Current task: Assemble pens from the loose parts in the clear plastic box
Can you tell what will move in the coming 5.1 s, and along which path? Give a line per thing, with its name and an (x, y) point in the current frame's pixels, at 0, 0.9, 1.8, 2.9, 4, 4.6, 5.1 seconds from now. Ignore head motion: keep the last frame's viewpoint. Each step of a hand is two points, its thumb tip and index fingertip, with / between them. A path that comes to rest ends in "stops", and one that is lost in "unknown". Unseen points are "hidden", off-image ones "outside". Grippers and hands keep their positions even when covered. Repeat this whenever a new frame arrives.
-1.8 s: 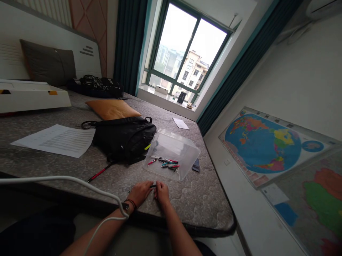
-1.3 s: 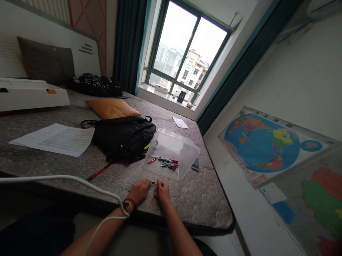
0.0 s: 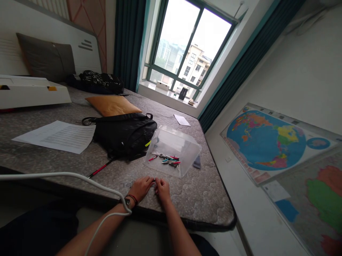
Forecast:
right hand: (157, 178)/(156, 185) (161, 177)/(159, 184) (161, 176)/(159, 186) (160, 176)/(159, 186) (160, 176)/(159, 183) (162, 176)/(161, 183) (166, 176)/(163, 183)

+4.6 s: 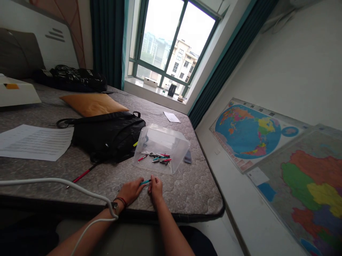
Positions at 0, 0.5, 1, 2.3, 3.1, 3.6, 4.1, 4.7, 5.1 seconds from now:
teal pen barrel: (145, 183) (146, 182) (146, 184) (146, 182) (146, 183) (146, 181) (146, 181) (143, 181) (138, 178)
white ink refill: hidden hidden hidden hidden hidden hidden hidden (151, 179) (152, 186)
small black pen end piece: (150, 181) (151, 178) (151, 181) (154, 177) (154, 179) (154, 177) (154, 177) (159, 177) (165, 181)
left hand: (145, 185)/(143, 184) (142, 183)/(141, 185) (144, 185)/(142, 186) (142, 183)/(141, 185) (143, 183)/(141, 185) (142, 182)/(140, 184) (142, 182)/(140, 185) (139, 180)/(138, 183) (142, 180)/(136, 181)
right hand: (152, 175)/(152, 182) (156, 175)/(154, 182) (153, 176)/(152, 182) (152, 179)/(155, 175) (152, 180)/(155, 173) (151, 178)/(154, 177) (155, 178)/(156, 176) (162, 175)/(164, 177) (164, 181)/(165, 182)

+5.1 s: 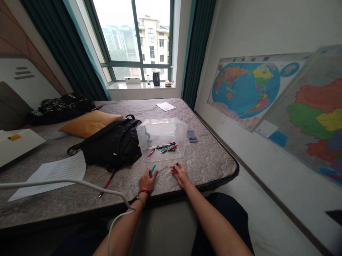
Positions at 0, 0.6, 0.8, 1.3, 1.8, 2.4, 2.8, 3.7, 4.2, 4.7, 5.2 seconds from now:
teal pen barrel: (152, 171) (164, 176) (162, 175) (160, 174) (153, 169) (159, 171) (156, 171) stops
small black pen end piece: (176, 165) (173, 166) (173, 165) (173, 165) (170, 150) hidden hidden hidden hidden hidden hidden
left hand: (156, 171)/(153, 174) (165, 178)/(164, 177) (163, 176)/(162, 178) (160, 175)/(160, 176) (154, 170)/(154, 171) (158, 173)/(158, 174) (156, 173)/(157, 173) stops
right hand: (175, 165)/(177, 165) (170, 168)/(171, 168) (173, 167)/(173, 167) (174, 166)/(174, 165) (169, 153)/(169, 154) (164, 164)/(164, 166) (170, 167)/(171, 168) (171, 173)/(173, 179) (170, 173)/(170, 174) (173, 171)/(173, 177) (173, 171)/(173, 177)

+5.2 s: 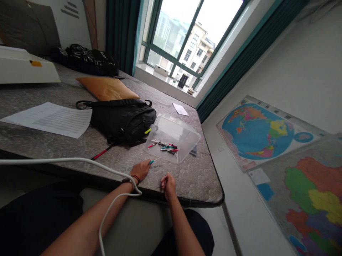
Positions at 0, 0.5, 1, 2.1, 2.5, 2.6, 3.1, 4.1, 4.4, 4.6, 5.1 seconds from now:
teal pen barrel: (151, 162) (151, 162) (151, 162) (153, 165) (153, 165) (154, 165) (153, 164) (158, 162) (163, 162) (156, 162) (155, 161)
white ink refill: hidden hidden (165, 170) (163, 171) (167, 172) (167, 172) (158, 174) hidden hidden hidden (157, 167)
right hand: (168, 173)/(166, 178) (166, 173)/(163, 177) (169, 162)/(166, 165) (167, 165)/(163, 169) (170, 167)/(166, 174) (170, 168)/(166, 174) (159, 166)/(159, 171) (165, 161)/(160, 167) (167, 162)/(163, 166) (161, 162)/(159, 166) (165, 162)/(161, 164)

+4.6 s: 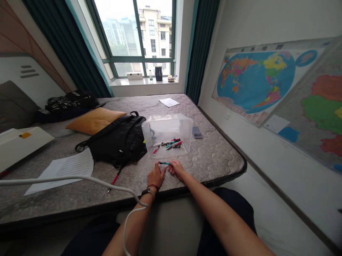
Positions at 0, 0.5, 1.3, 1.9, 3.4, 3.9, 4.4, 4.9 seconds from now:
teal pen barrel: (165, 164) (164, 163) (163, 163) (163, 163) hidden (159, 145) stops
red pen: (114, 179) (114, 179) (114, 179) (114, 179) (114, 179) (124, 175) (134, 171) (160, 169)
white ink refill: hidden (168, 167) (167, 144) hidden hidden hidden hidden hidden
right hand: (169, 161)/(169, 166) (173, 160)/(170, 163) (169, 145)/(168, 146) (151, 192)/(157, 190) (189, 171)/(187, 163) (191, 170)/(187, 162) stops

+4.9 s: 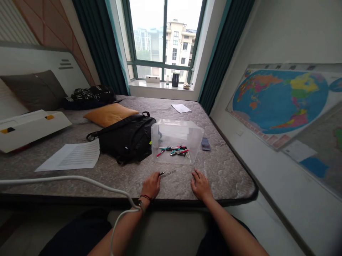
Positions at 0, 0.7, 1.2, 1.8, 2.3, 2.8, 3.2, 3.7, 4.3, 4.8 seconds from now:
left hand: (160, 176)/(161, 175) (163, 180)/(166, 180) (160, 185)/(161, 186) (165, 172)/(166, 171) (165, 172)/(163, 177) (164, 175)/(160, 180) (164, 173)/(161, 180) (165, 175)/(166, 173) (169, 176)/(168, 176) (168, 175)/(166, 179)
right hand: (194, 180)/(192, 172) (168, 174)/(172, 186) (172, 174)/(173, 183) (170, 171)/(169, 181) (170, 169)/(168, 180) (169, 171)/(168, 182) (170, 170)/(167, 182) (171, 169)/(168, 180) (171, 170)/(171, 183) (171, 171)/(170, 183)

